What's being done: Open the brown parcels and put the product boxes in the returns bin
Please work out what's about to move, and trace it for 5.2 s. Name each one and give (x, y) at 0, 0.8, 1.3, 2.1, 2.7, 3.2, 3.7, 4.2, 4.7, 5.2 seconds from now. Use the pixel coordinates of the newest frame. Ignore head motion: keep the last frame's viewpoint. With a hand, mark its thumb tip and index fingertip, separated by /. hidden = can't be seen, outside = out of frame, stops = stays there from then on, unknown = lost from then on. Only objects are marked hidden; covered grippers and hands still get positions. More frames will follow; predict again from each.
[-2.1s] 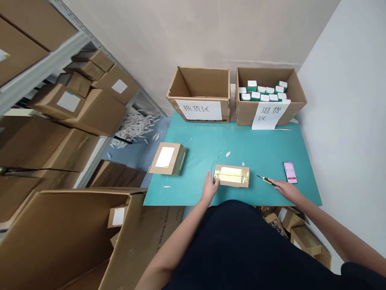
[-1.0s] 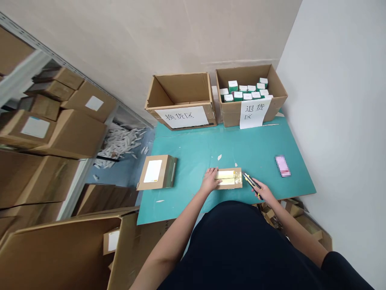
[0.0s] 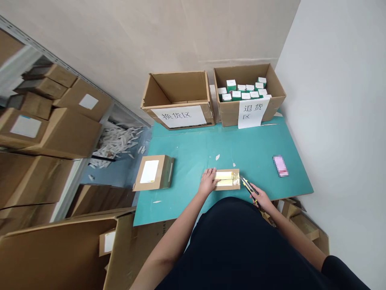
yellow and black utility knife: (249, 188) (250, 185) (250, 186) (250, 191) (251, 194) (251, 185) (239, 159) (254, 174) (247, 165) (252, 168)
left hand: (217, 179)/(217, 168) (217, 179)/(217, 168) (218, 179)/(217, 168) (217, 179)/(217, 169) (217, 179)/(216, 168) (219, 178)/(217, 168) (225, 185)/(221, 176) (221, 168)/(220, 157) (217, 183)/(211, 172) (225, 182)/(224, 169)
right hand: (250, 192)/(250, 183) (251, 187)/(250, 179) (250, 190)/(250, 181) (250, 195)/(249, 186) (252, 199)/(251, 190) (251, 185)/(251, 186) (238, 162)/(238, 162) (253, 175)/(252, 176) (246, 166)/(247, 167) (251, 170)/(252, 169)

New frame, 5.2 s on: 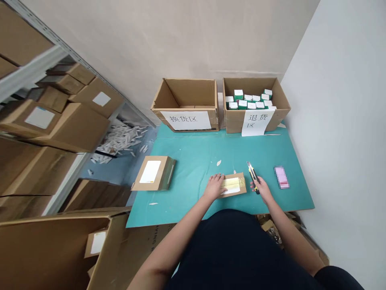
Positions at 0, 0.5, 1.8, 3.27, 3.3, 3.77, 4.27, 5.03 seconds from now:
yellow and black utility knife: (253, 177) (256, 190) (256, 192) (256, 191) (256, 192) (256, 196) (257, 203) (260, 188)
left hand: (225, 189)/(225, 176) (226, 187)/(226, 175) (226, 184)/(227, 177) (227, 185)/(228, 178) (227, 185)/(228, 178) (227, 185)/(228, 178) (227, 185)/(229, 178) (215, 182)/(210, 175)
right hand: (253, 180)/(253, 178) (256, 192)/(255, 188) (256, 193)/(254, 186) (257, 195)/(255, 188) (257, 196)/(255, 188) (258, 201)/(256, 192) (259, 207)/(256, 200) unknown

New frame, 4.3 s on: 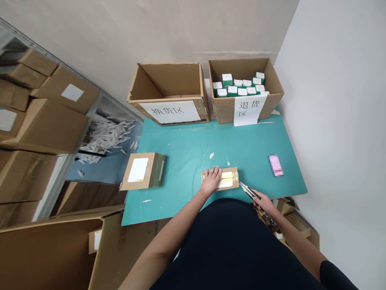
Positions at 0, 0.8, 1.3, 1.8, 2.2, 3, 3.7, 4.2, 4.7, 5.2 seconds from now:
small brown parcel with yellow tape: (221, 180) (222, 180) (221, 180) (223, 174) (224, 169) (226, 177) stops
yellow and black utility knife: (250, 193) (254, 177) (256, 170) (255, 171) (255, 171) (255, 171) (255, 171) (242, 168) (223, 177) (221, 178)
left hand: (220, 177)/(222, 170) (207, 175)/(202, 168) (201, 170)/(206, 175) (207, 168)/(209, 168) (211, 167)/(210, 164) (213, 183)/(209, 175) (214, 183)/(211, 178) stops

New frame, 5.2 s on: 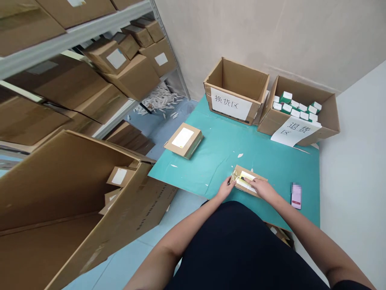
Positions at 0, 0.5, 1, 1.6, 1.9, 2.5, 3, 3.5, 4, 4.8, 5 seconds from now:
yellow and black utility knife: (247, 180) (249, 182) (253, 184) (270, 192) (275, 196) (285, 207) (272, 188) (273, 185) (275, 198) stops
left hand: (235, 181)/(234, 177) (235, 181)/(234, 176) (235, 181)/(234, 178) (234, 181)/(234, 178) (234, 181)/(233, 178) (233, 182)/(231, 176) (239, 190)/(246, 174) (239, 187)/(247, 170) (241, 182)/(248, 170) (244, 190)/(249, 173) (243, 191)/(249, 174)
right hand: (254, 186)/(244, 179) (255, 186)/(245, 179) (262, 189)/(248, 181) (276, 197)/(264, 191) (285, 202)/(270, 193) (291, 215)/(284, 203) (270, 191)/(273, 185) (271, 188)/(273, 181) (273, 204)/(273, 194) stops

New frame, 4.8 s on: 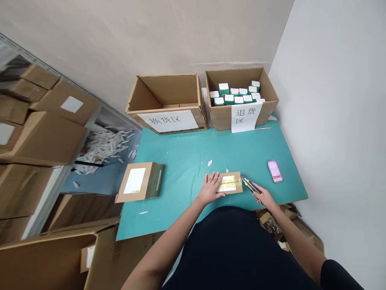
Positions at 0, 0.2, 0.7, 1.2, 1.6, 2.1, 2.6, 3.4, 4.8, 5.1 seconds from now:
yellow and black utility knife: (252, 188) (252, 186) (253, 191) (253, 193) (254, 196) (253, 189) (253, 189) (253, 195) (247, 184) (240, 167)
right hand: (253, 193)/(251, 183) (253, 193)/(251, 183) (254, 197)/(252, 186) (256, 201)/(253, 189) (256, 205)/(254, 193) (255, 197)/(254, 187) (253, 196)/(252, 185) (253, 203)/(252, 190) (246, 186)/(247, 182) (239, 171)/(239, 167)

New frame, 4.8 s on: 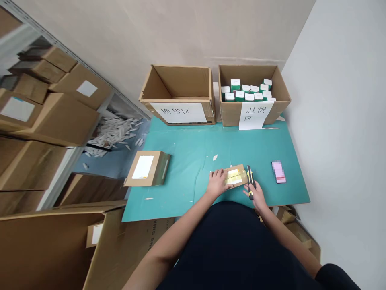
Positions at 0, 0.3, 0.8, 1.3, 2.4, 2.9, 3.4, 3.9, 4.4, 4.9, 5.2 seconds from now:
yellow and black utility knife: (250, 182) (245, 165) (253, 175) (252, 172) (258, 185) (256, 185) (258, 186) (259, 188) (259, 192) (259, 194) (258, 187)
left hand: (232, 185)/(228, 170) (227, 183)/(225, 174) (226, 168)/(225, 157) (222, 174)/(216, 161) (226, 183)/(229, 170) (230, 191)/(230, 173) stops
right hand: (250, 183)/(250, 180) (244, 168)/(244, 165) (251, 177)/(252, 175) (249, 174)/(251, 172) (257, 190)/(257, 183) (255, 190)/(255, 180) (257, 192)/(256, 182) (258, 194)/(256, 183) (259, 198)/(257, 187) (260, 200)/(259, 190) (259, 194)/(258, 184)

